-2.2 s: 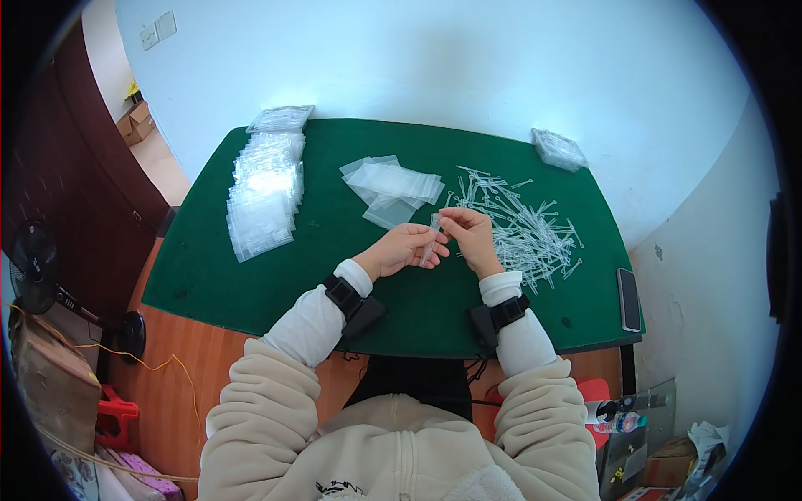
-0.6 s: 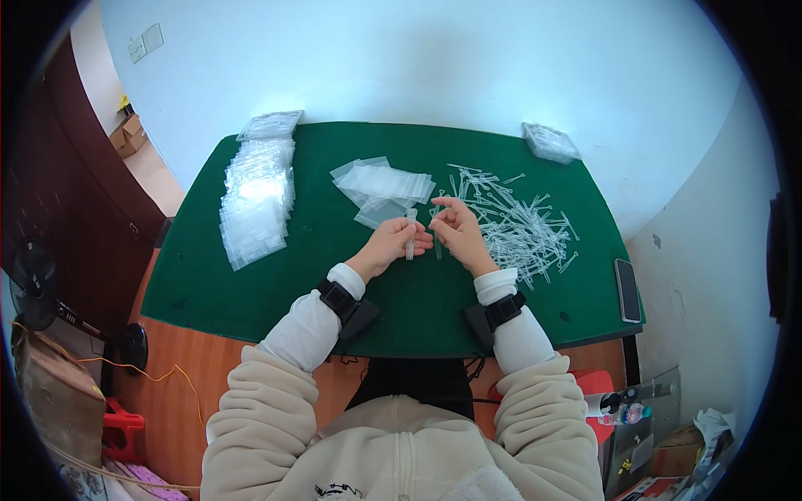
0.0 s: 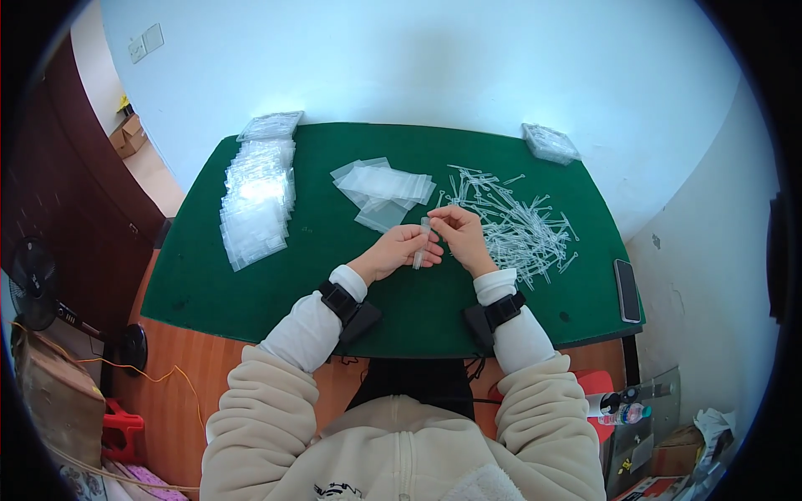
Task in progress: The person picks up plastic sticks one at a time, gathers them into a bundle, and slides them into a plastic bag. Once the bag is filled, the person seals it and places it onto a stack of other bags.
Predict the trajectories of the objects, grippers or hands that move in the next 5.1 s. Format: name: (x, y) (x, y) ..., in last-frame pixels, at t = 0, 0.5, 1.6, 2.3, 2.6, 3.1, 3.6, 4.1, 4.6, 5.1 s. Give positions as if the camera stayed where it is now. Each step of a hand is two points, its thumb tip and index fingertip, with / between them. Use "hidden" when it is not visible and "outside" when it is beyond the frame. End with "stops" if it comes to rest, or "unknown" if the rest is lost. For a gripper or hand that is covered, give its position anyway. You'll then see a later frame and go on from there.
bundle of clear plastic sticks: (421, 242) (423, 231) (424, 230) (421, 229) (421, 229) (427, 224) (414, 221) (410, 228) stops
clear plastic stick: hidden hidden hidden hidden hidden hidden hidden hidden (473, 209) (435, 234)
left hand: (426, 234)/(436, 242) (424, 236)/(426, 239) (424, 240)/(428, 243) (422, 240)/(426, 242) (422, 240)/(426, 243) (428, 235)/(431, 238) (414, 217)/(423, 218) stops
right hand: (433, 220)/(431, 215) (426, 231)/(428, 228) (423, 235)/(426, 231) (424, 234)/(427, 231) (426, 234)/(427, 232) (430, 235)/(429, 224) (474, 265)/(464, 237) (473, 233)/(474, 233) (467, 206)/(463, 200) (441, 218)/(436, 207)

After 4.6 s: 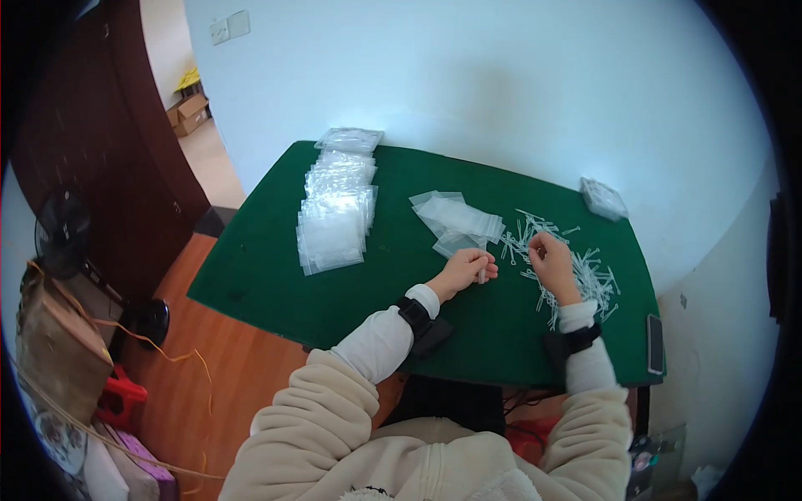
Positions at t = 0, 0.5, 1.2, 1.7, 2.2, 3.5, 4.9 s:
bundle of clear plastic sticks: (482, 263) (481, 263) (494, 281) (486, 268) (474, 261) (468, 256) (494, 262)
clear plastic stick: (539, 254) (502, 272) (497, 275) hidden hidden hidden hidden
left hand: (487, 256)/(494, 260) (486, 254)/(492, 258) (499, 280)/(503, 288) (492, 267)/(496, 271) (480, 254)/(487, 259) (473, 246)/(480, 251) (492, 271)/(498, 271)
right hand: (533, 250)/(531, 245) (509, 258)/(507, 247) (504, 264)/(501, 256) (516, 260)/(517, 253) (521, 264)/(523, 261) (510, 256)/(513, 258) (500, 266)/(499, 255)

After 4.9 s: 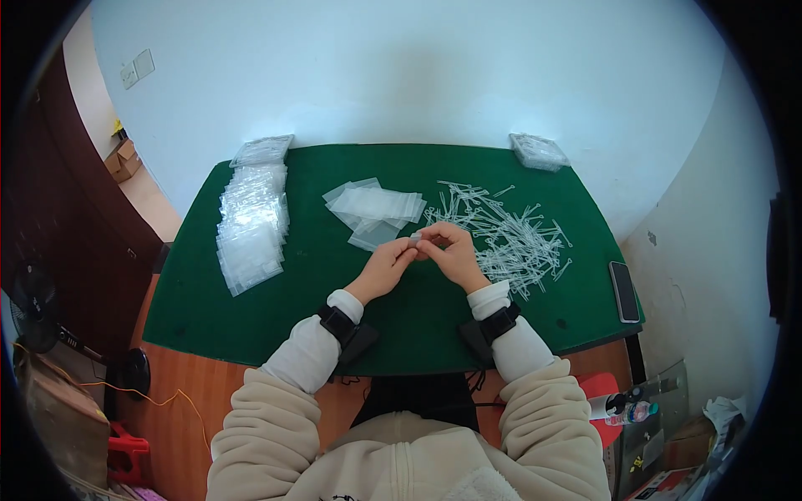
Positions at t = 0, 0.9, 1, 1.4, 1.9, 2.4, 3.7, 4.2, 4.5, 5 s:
bundle of clear plastic sticks: (415, 242) (414, 245) (415, 246) (358, 220) (333, 213) (341, 213) (360, 225) (383, 230) (391, 235) (410, 261)
clear plastic zip bag: hidden hidden hidden hidden (390, 208) (426, 208) (418, 279) (424, 247) (423, 249) (416, 287)
left hand: (415, 252)/(424, 250) (416, 256)/(420, 259) (417, 256)/(421, 259) (369, 217)/(376, 219) (335, 207)/(343, 205) (341, 207)/(348, 205) (358, 214)/(366, 213) (375, 218)/(386, 217) (391, 229)/(402, 228) (412, 253)/(420, 260)
right hand: (421, 245)/(419, 233) (416, 252)/(416, 248) (415, 251)/(415, 248) (396, 238)/(398, 219) (380, 225)/(378, 216) (408, 213)/(406, 211) (388, 293)/(402, 246) (400, 259)/(420, 214) (398, 258)/(415, 216) (420, 233)/(419, 232)

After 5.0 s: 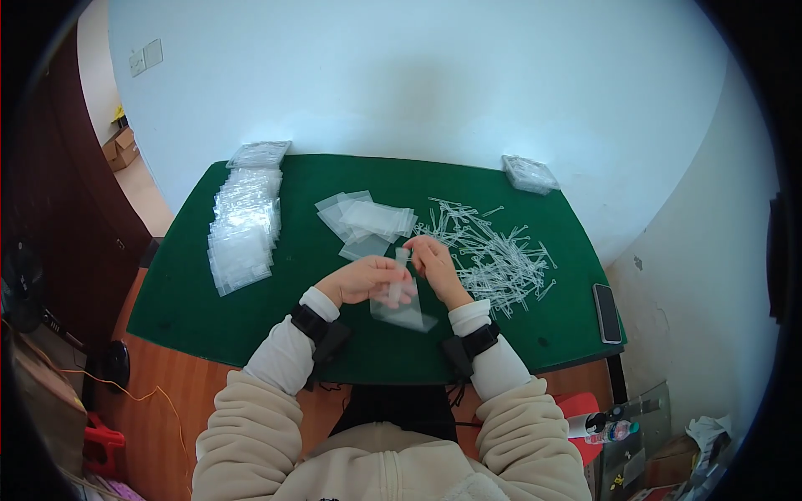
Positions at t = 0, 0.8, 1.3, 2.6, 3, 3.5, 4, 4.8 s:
bundle of clear plastic sticks: (397, 274) (393, 296) (408, 274) (395, 256) (391, 248) (398, 240) (391, 248) (397, 298)
clear plastic zip bag: (401, 301) (387, 321) (404, 293) (394, 255) (388, 245) (398, 240) (391, 250) (398, 291)
left hand: (399, 267)/(407, 274) (381, 312)/(398, 293) (406, 281)/(397, 274) (371, 229)/(367, 238) (360, 222)/(362, 219) (372, 235)/(372, 226) (366, 229)/(367, 237) (396, 260)/(393, 266)
right hand: (408, 248)/(407, 246) (392, 271)/(402, 276) (422, 243)/(410, 248) (429, 238)/(431, 248) (414, 246)/(414, 236) (427, 237)/(418, 238) (429, 239)/(425, 250) (403, 260)/(401, 264)

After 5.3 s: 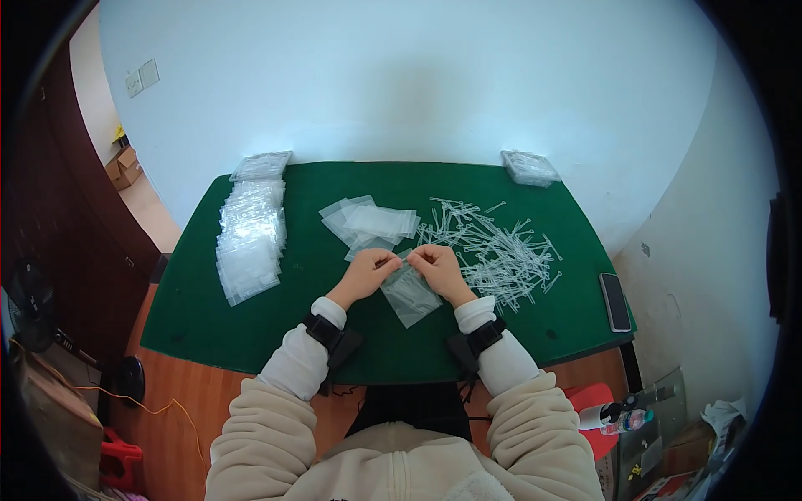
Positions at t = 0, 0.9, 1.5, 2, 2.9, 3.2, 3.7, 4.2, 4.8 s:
right hand: (410, 258)/(410, 261) (415, 267)/(416, 266) (410, 269)/(412, 268) stops

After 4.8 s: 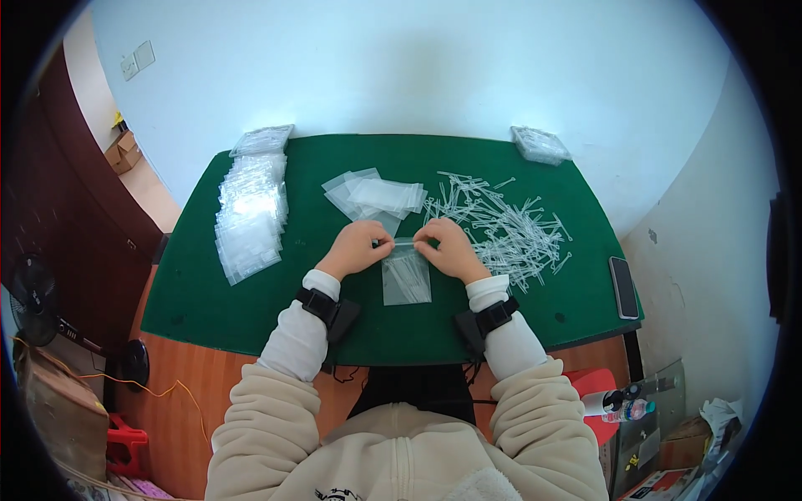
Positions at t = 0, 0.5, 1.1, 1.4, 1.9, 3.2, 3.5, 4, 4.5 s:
bundle of clear plastic sticks: (407, 276) (414, 284) (430, 265) (429, 272) (400, 288) (406, 279) (394, 287) (407, 283) (408, 289)
clear plastic zip bag: (406, 272) (414, 279) (427, 257) (425, 268) (407, 284) (409, 274) (397, 283) (412, 278) (413, 285)
left hand: (391, 249)/(387, 246) (400, 254)/(397, 253) (391, 247)/(396, 246) (406, 244)/(414, 234) (404, 257)/(403, 259) (393, 249)/(388, 249) (397, 255)/(393, 254) stops
right hand: (417, 248)/(419, 246) (410, 255)/(414, 252) (430, 225)/(426, 229) (412, 235)/(407, 242) (409, 246)/(409, 250) (416, 247)/(418, 247) (410, 252)/(414, 253) (418, 242)/(423, 244) (410, 259)/(411, 257)

